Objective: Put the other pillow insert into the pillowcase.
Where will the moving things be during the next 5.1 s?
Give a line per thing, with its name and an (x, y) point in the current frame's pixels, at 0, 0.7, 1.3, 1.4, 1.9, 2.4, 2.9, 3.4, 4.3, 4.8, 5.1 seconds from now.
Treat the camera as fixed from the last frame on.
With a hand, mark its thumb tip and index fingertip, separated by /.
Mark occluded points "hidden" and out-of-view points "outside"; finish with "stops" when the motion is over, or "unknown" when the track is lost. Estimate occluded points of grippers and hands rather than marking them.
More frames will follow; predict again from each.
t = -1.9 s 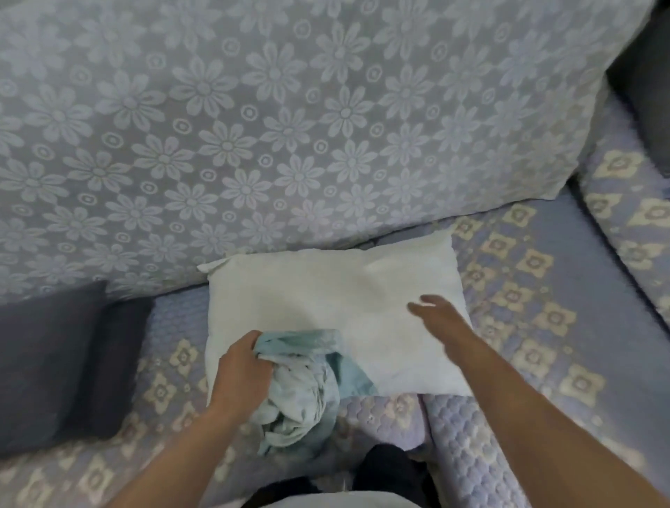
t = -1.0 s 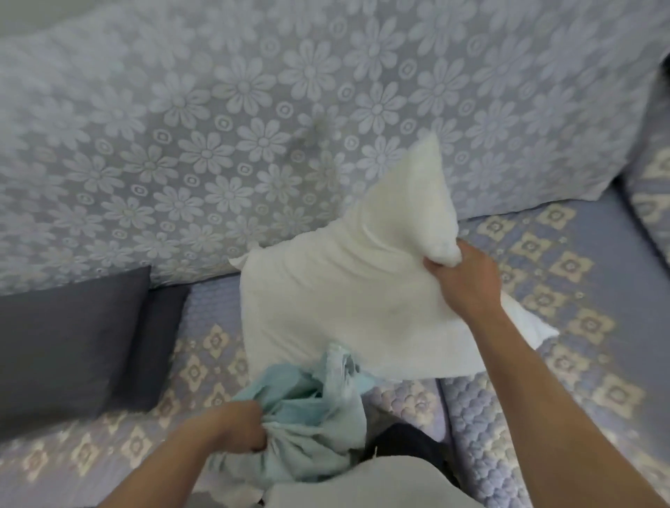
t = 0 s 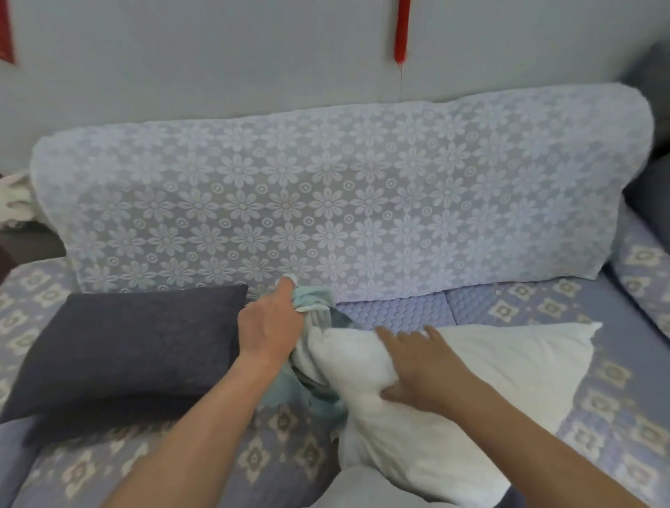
white pillow insert: (461, 414) (488, 421) (490, 409) (490, 409) (498, 407) (469, 416) (486, 421) (490, 421) (475, 453) (476, 468) (470, 450)
teal patterned pillowcase: (306, 356) (334, 315) (335, 312) (335, 323) (354, 341) (369, 352) (380, 363) (378, 368) (356, 390) (375, 418) (380, 374)
left hand: (285, 305)/(288, 290) (345, 322)/(348, 297) (345, 327)/(341, 315) (380, 354)/(377, 337) (342, 336)/(349, 335) (385, 335)/(353, 300) (365, 296)/(372, 300) (389, 337)/(367, 312) (362, 379)/(362, 362) (374, 409)/(389, 395) (346, 392)/(341, 353)
right hand: (383, 391)/(379, 328) (379, 390)/(382, 390) (392, 340)/(386, 341) (403, 330)/(401, 345) (396, 340)/(404, 358) (427, 331)/(413, 322) (439, 343)/(432, 346) (434, 346)/(421, 344) (392, 389)/(377, 385) (364, 345)/(364, 371) (433, 308)/(405, 315)

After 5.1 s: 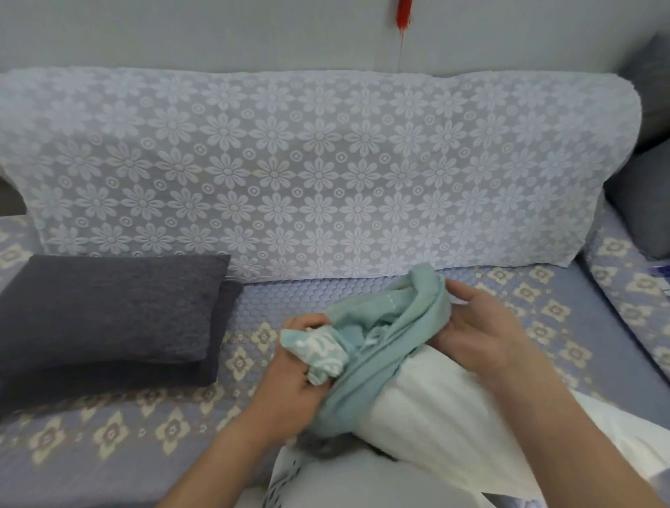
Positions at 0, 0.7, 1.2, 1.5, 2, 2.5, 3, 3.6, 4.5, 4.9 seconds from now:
white pillow insert: (455, 419) (430, 417) (413, 373) (413, 343) (396, 338) (404, 407) (395, 393) (392, 394) (395, 391) (391, 386)
teal patterned pillowcase: (372, 346) (421, 331) (404, 291) (377, 261) (389, 254) (441, 317) (435, 322) (387, 330) (386, 314) (395, 301)
left hand: (337, 363)/(335, 323) (315, 268)/(314, 276) (348, 230)/(347, 232) (345, 215)/(345, 210) (338, 190)/(340, 187) (363, 352)/(367, 344) (331, 340)/(334, 338) (283, 346)/(288, 330) (280, 333)/(271, 310) (303, 244)/(305, 232)
right hand: (429, 283)/(400, 290) (583, 304)/(563, 299) (546, 270)/(528, 264) (529, 215)/(512, 212) (469, 275)/(452, 270) (552, 290)/(515, 289) (580, 287)/(551, 289) (493, 318)/(506, 316) (522, 287)/(513, 244) (532, 328)/(521, 291)

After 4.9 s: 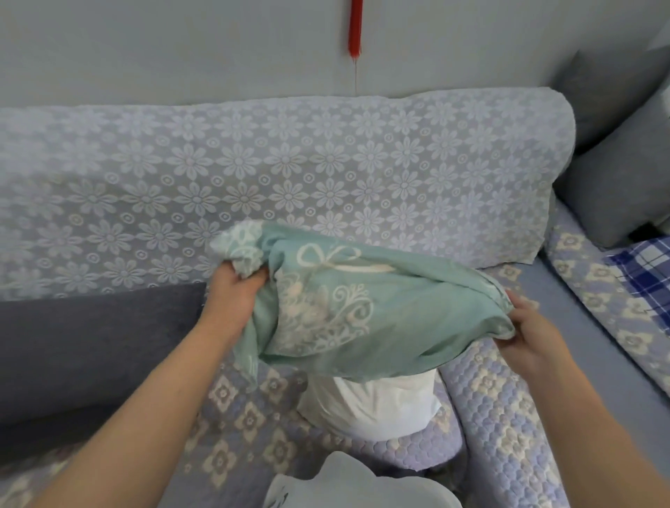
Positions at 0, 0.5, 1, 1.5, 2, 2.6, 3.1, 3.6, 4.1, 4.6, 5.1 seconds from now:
white pillow insert: (372, 396) (373, 414) (372, 417) (371, 405) (371, 403) (384, 392) (378, 340) (396, 347) (408, 341) (397, 368) (416, 359)
teal patterned pillowcase: (366, 312) (406, 341) (405, 344) (408, 318) (391, 311) (395, 290) (461, 300) (460, 347) (462, 333) (437, 347) (459, 327)
left hand: (272, 266)/(273, 254) (381, 263)/(383, 247) (356, 278)/(356, 261) (279, 305)/(280, 314) (264, 241)/(264, 236) (366, 357)/(360, 365) (373, 308)/(362, 301) (406, 371)/(403, 373) (436, 357)/(442, 343) (395, 348)/(400, 354) (433, 347)/(424, 340)
right hand: (496, 324)/(483, 291) (354, 295)/(354, 241) (356, 313)/(357, 277) (410, 263)/(414, 273) (403, 260)/(408, 269) (383, 214)/(392, 225) (498, 266)/(492, 271) (481, 389)/(484, 387) (508, 388)/(499, 378) (512, 433)/(512, 422) (518, 354)/(510, 345)

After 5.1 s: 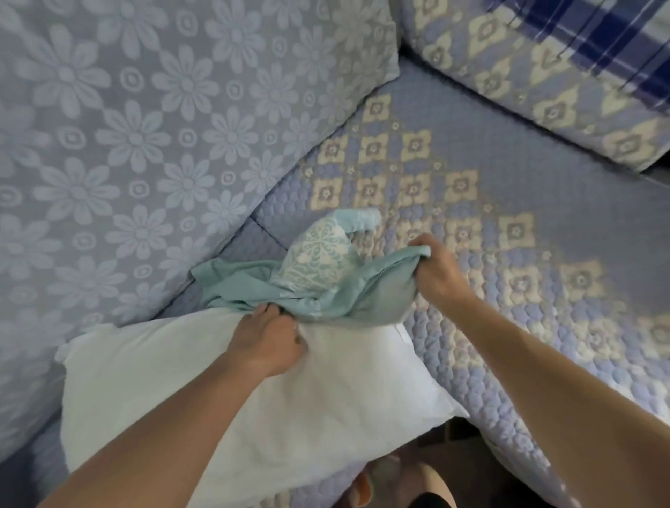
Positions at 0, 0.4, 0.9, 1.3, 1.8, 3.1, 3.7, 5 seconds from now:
white pillow insert: (272, 398) (323, 365) (350, 318) (378, 288) (378, 288) (378, 288) (378, 288) (94, 399)
teal patterned pillowcase: (325, 274) (354, 251) (368, 226) (436, 198) (483, 212) (475, 282) (445, 328) (269, 450)
left hand: (303, 332)/(292, 319) (329, 248)/(331, 240) (337, 223)/(338, 212) (432, 147)/(431, 140) (477, 139)/(490, 142) (458, 239)/(459, 239) (445, 391)/(456, 392) (199, 503)/outside
right hand: (421, 261)/(405, 256) (407, 331)/(395, 288) (415, 228)/(404, 217) (500, 164)/(488, 160) (523, 187)/(519, 187) (494, 291)/(500, 285) (473, 445)/(468, 443) (233, 492)/(217, 463)

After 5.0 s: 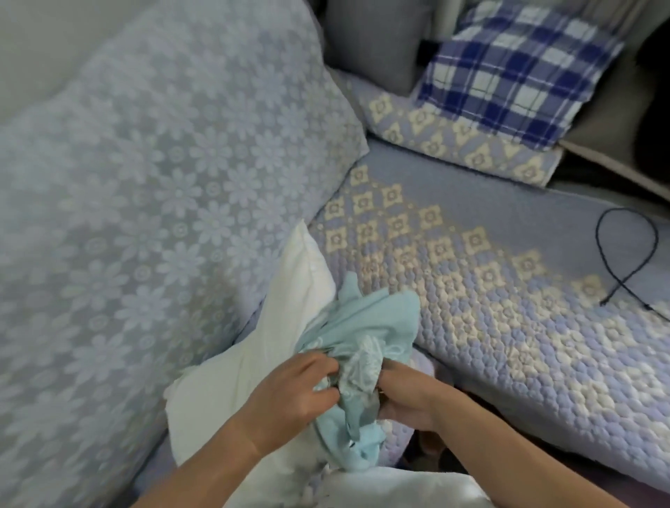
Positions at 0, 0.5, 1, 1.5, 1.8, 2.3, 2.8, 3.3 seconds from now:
white pillow insert: (256, 361) outside outside (7, 359) outside outside outside outside
teal patterned pillowcase: (361, 356) (202, 421) (184, 451) (166, 482) outside outside outside outside
left hand: (335, 384)/(330, 390) (155, 407)/(104, 379) (35, 463)/(109, 408) outside/(66, 502) outside outside outside outside
right hand: (350, 377)/(335, 373) (221, 368)/(176, 374) (216, 382)/(145, 400) (176, 449)/(115, 463) outside outside outside outside

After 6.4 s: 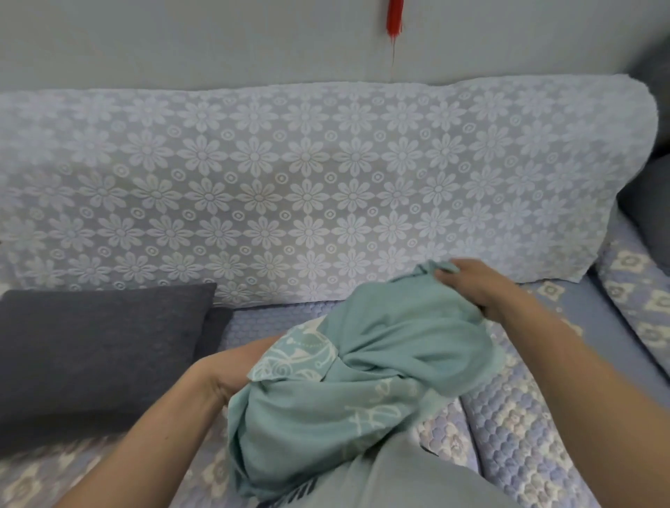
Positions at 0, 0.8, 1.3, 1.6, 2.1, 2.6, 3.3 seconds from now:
white pillow insert: hidden (264, 445) hidden hidden hidden hidden (332, 337)
teal patterned pillowcase: (361, 377) (325, 354) (315, 353) (339, 347) (317, 348) (299, 348) (439, 314)
left hand: (326, 372)/(316, 347) (213, 264)/(231, 275) (235, 288)/(241, 295) (236, 309)/(242, 302) unknown
right hand: (431, 270)/(431, 278) (420, 358)/(412, 369) (391, 311)/(412, 273) (441, 274)/(436, 281) (429, 313)/(418, 325) (409, 378)/(409, 385) (534, 290)/(505, 295)

